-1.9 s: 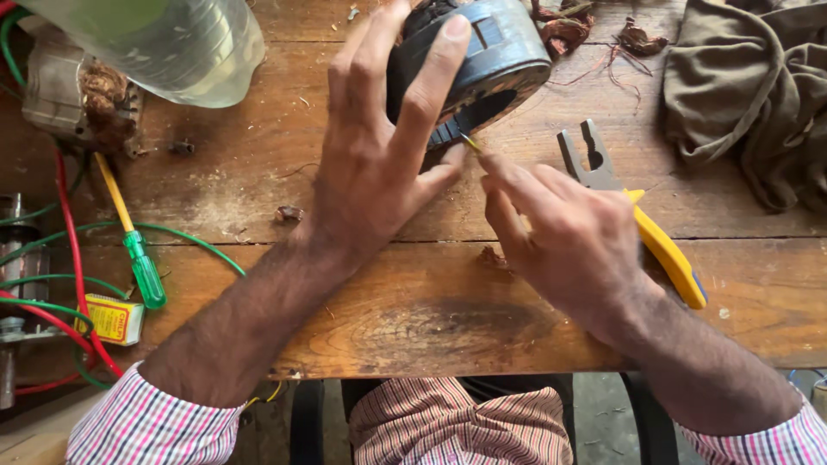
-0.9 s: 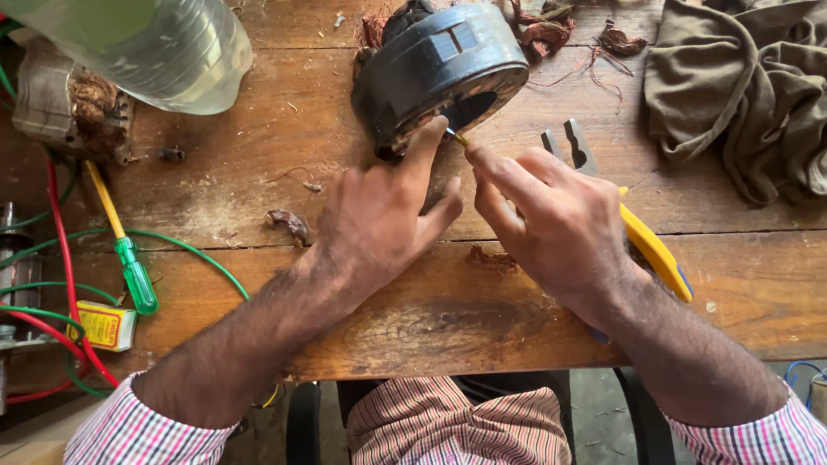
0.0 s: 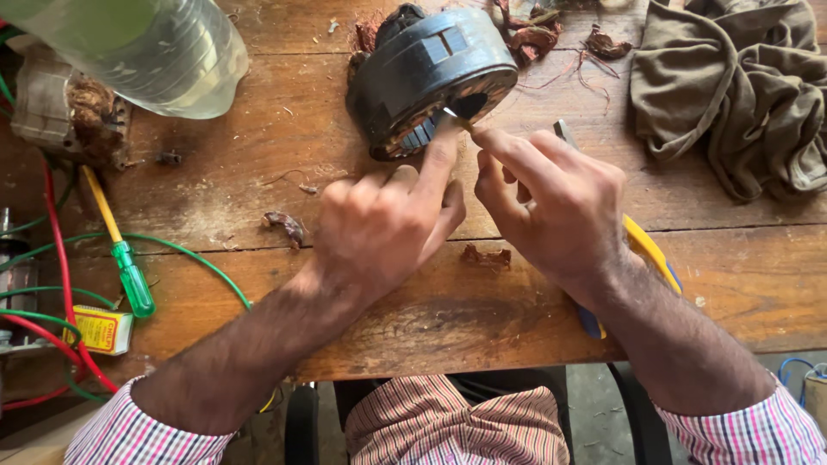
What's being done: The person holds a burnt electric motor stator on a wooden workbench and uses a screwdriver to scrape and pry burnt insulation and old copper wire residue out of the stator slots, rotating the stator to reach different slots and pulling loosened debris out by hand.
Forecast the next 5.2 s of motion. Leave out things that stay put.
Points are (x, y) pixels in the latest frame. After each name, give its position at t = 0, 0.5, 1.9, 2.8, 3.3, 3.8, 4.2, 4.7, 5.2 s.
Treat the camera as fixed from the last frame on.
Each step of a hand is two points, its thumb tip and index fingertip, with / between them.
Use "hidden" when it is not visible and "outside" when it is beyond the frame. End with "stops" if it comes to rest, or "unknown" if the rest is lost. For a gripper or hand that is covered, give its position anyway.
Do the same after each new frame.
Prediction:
yellow-handled screwdriver: (498, 155) (492, 170) (498, 168) (489, 172) (487, 168) (483, 158) (488, 152) (500, 152) (509, 134)
left hand: (456, 188)/(439, 117) (451, 186)/(423, 110) (455, 191)/(413, 110) (453, 188)/(420, 104) (456, 189)/(424, 107) (457, 189)/(423, 108) (453, 185)/(421, 105) stops
right hand: (483, 164)/(479, 130) (475, 174)/(477, 150) (475, 167)/(481, 151) (474, 175)/(472, 148) (471, 173)/(468, 139) (481, 174)/(468, 135) (478, 159)/(475, 128) (481, 156)/(471, 125) (489, 131)/(471, 117)

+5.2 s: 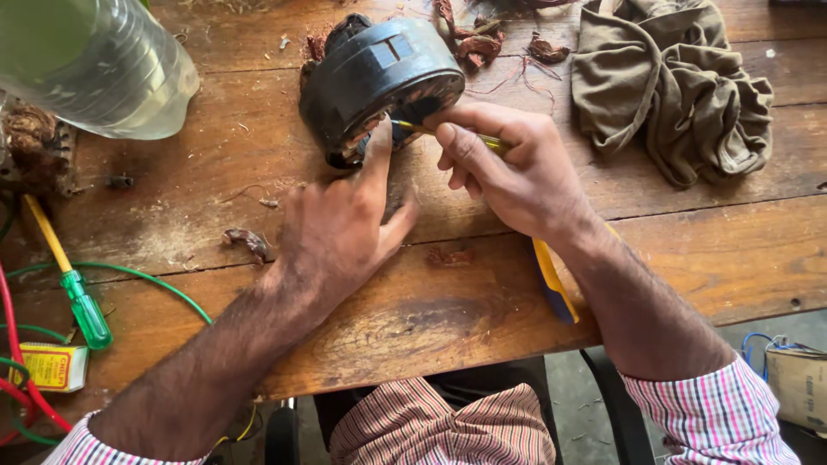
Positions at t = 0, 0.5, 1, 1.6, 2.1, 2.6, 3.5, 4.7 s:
yellow-handled screwdriver: (465, 138) (485, 133) (449, 154) (450, 157) (452, 143) (438, 161) (455, 154) (457, 152)
left hand: (413, 198)/(373, 117) (414, 196)/(366, 108) (419, 195)/(374, 120) (413, 195)/(377, 115) (417, 202)/(386, 112) (395, 178)/(363, 111) (392, 156)/(371, 118) (403, 177)/(380, 123)
right hand: (445, 137)/(428, 124) (456, 123)/(455, 102) (434, 156)/(430, 133) (432, 156)/(426, 131) (433, 145)/(430, 118) (426, 164)/(426, 141) (435, 145)/(442, 130) (431, 147)/(426, 129)

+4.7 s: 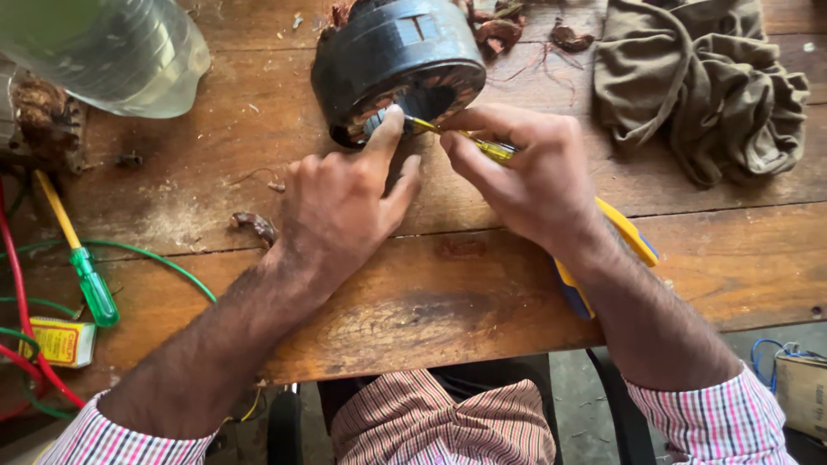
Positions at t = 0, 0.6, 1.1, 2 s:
dark round motor stator: (398, 70) (396, 71) (382, 75) (378, 75)
yellow-handled screwdriver: (472, 141) (472, 133) (456, 144) (456, 152)
right hand: (445, 136)/(440, 116) (458, 123)/(442, 119) (439, 143)/(438, 109) (430, 151)/(435, 124)

